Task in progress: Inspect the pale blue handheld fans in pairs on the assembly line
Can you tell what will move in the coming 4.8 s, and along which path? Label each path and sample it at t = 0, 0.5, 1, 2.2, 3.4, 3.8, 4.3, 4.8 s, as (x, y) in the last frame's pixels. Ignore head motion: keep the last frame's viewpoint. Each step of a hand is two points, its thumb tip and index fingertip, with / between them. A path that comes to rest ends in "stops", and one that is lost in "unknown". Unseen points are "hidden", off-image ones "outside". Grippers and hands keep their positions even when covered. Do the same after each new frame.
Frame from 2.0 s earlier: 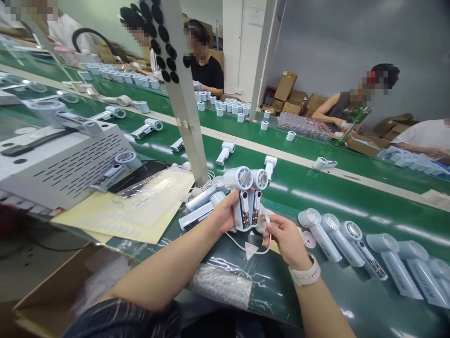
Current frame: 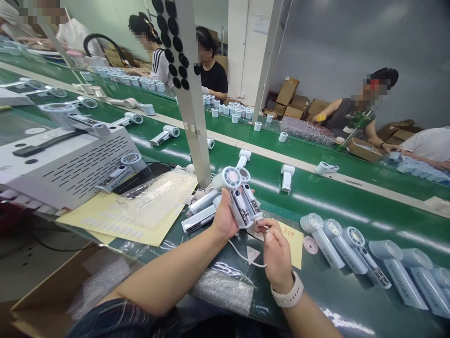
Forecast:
pale blue handheld fan: (236, 194) (260, 205) (257, 204) (256, 203) (259, 212) (264, 212) (261, 215) (269, 215)
pale blue handheld fan: (248, 195) (297, 208) (292, 212) (286, 214) (286, 219) (287, 221) (290, 226) (293, 225)
left hand: (227, 188)/(245, 191) (263, 215)/(264, 217) (264, 222)/(262, 206) (262, 212)/(258, 206) (256, 206)/(257, 206) (260, 218)/(263, 206) (260, 212)/(267, 211) (265, 222)/(262, 211)

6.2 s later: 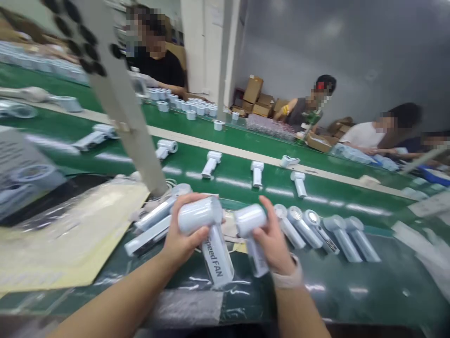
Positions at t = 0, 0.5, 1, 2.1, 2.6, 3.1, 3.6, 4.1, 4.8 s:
pale blue handheld fan: (257, 173) (257, 173) (257, 173) (207, 207) (206, 212) (194, 201) (185, 205) (186, 206) (177, 205)
pale blue handheld fan: (299, 183) (299, 183) (299, 183) (221, 205) (223, 208) (212, 193) (209, 195) (209, 196) (204, 197)
white charging cable: (210, 255) (210, 255) (210, 255) (210, 255) (217, 253) (205, 259) (197, 274) (199, 278) (202, 274)
left hand: (209, 225)/(202, 200) (231, 246)/(237, 226) (232, 238)/(241, 225) (203, 196)/(222, 201) (203, 204)/(220, 208) (171, 195)/(204, 199) (156, 206)/(198, 208) (155, 204)/(199, 209) (148, 206)/(194, 210)

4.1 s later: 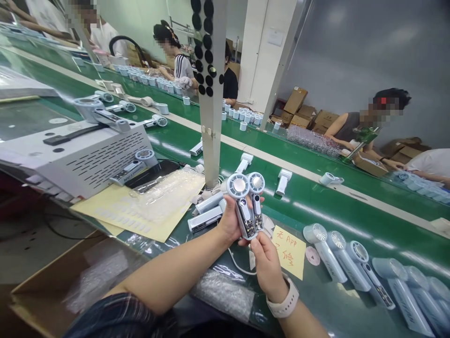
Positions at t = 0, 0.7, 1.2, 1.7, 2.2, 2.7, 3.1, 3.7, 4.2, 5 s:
pale blue handheld fan: (242, 203) (238, 200) (226, 187) (263, 223) (267, 237) (259, 233) (261, 203) (269, 210) (268, 212) (264, 209)
pale blue handheld fan: (257, 198) (254, 198) (240, 185) (275, 229) (275, 251) (274, 231) (298, 215) (295, 218) (295, 220) (289, 220)
white charging cable: (240, 269) (242, 267) (252, 265) hidden hidden hidden (248, 257) stops
white wiping cloth: (267, 226) (267, 226) (267, 226) (294, 223) (296, 226) (289, 224) (281, 222) stops
left hand: (225, 195)/(249, 208) (222, 196)/(247, 207) (212, 181)/(235, 193) (253, 207)/(264, 233) (259, 218)/(269, 251) (245, 222)/(265, 242) (262, 206)/(265, 208) (272, 230)/(269, 217) (272, 229)/(268, 218) (268, 221)/(263, 213)
right hand: (253, 236)/(243, 245) (260, 231)/(256, 249) (271, 240)/(271, 250) (295, 223)/(290, 221) (291, 223)/(281, 218) (280, 217)/(277, 202) (288, 234)/(286, 220) (290, 232)/(287, 222) (290, 230)/(287, 224) (284, 227)/(282, 223)

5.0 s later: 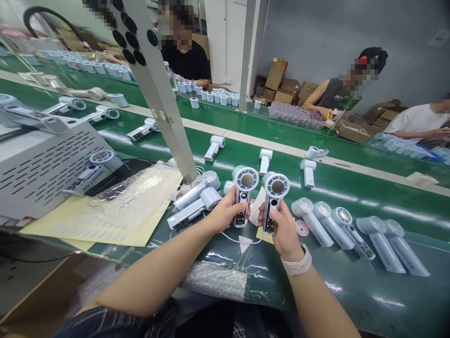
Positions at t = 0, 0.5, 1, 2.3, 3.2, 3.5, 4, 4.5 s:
pale blue handheld fan: (243, 193) (243, 192) (246, 194) (245, 203) (245, 199) (250, 201) (247, 218) (228, 210)
pale blue handheld fan: (274, 199) (273, 199) (274, 198) (275, 209) (277, 209) (279, 207) (278, 220) (302, 235)
left hand: (250, 205)/(246, 197) (250, 210)/(246, 197) (254, 213)/(248, 200) (250, 211)/(253, 201) (245, 203)/(247, 190) (248, 207)/(246, 196) (249, 216)/(253, 204) (234, 195)/(227, 177)
right hand: (268, 207)/(267, 204) (266, 207)/(267, 204) (273, 206)/(267, 207) (281, 203)/(268, 202) (286, 204)/(275, 202) (290, 201)/(280, 196) (262, 228)/(272, 201) (311, 238)/(314, 206)

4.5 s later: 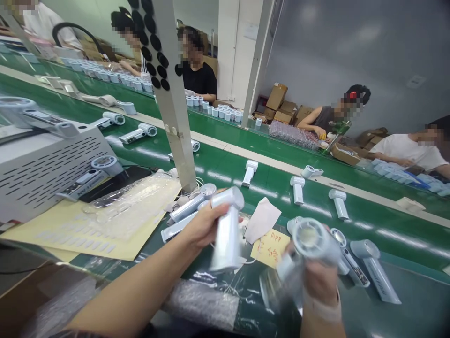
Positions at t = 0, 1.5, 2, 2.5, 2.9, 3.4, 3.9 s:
pale blue handheld fan: (298, 189) (298, 189) (298, 189) (318, 193) (282, 201) (242, 226) (249, 202)
pale blue handheld fan: (338, 204) (338, 204) (340, 203) (342, 201) (300, 195) (258, 219) (266, 194)
white wiping cloth: (262, 220) (262, 220) (262, 220) (267, 226) (268, 227) (270, 224) (270, 224)
left hand: (235, 210)/(228, 191) (245, 247)/(256, 237) (246, 264)/(256, 245) (251, 252)/(255, 240) (264, 236)/(275, 222) (234, 216)/(251, 221) (236, 192)/(254, 203)
right hand: (308, 259)/(311, 226) (366, 223)/(370, 221) unknown

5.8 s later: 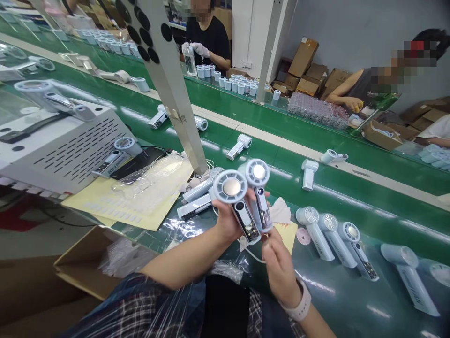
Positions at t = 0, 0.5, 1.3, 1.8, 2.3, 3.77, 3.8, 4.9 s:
pale blue handheld fan: (237, 202) (264, 191) (279, 202) (269, 196) (274, 200) (272, 206) (272, 206) outside
pale blue handheld fan: (259, 192) (307, 203) (297, 214) (295, 214) (298, 212) (294, 223) (293, 223) (318, 328)
white charging cable: (253, 255) (252, 233) hidden hidden hidden hidden hidden hidden
left hand: (216, 199)/(252, 200) (257, 196)/(268, 202) (277, 227)/(277, 211) (271, 207)/(267, 202) (276, 218)/(272, 210) (270, 209)/(271, 201) (268, 208)/(271, 199) (265, 298)/(283, 286)
right hand: (265, 241)/(260, 257) (287, 221)/(292, 215) (290, 227)/(290, 211) (291, 220)/(289, 215) (295, 220)/(288, 217) (302, 215)/(289, 217) (302, 215)/(289, 215) (310, 310)/(312, 290)

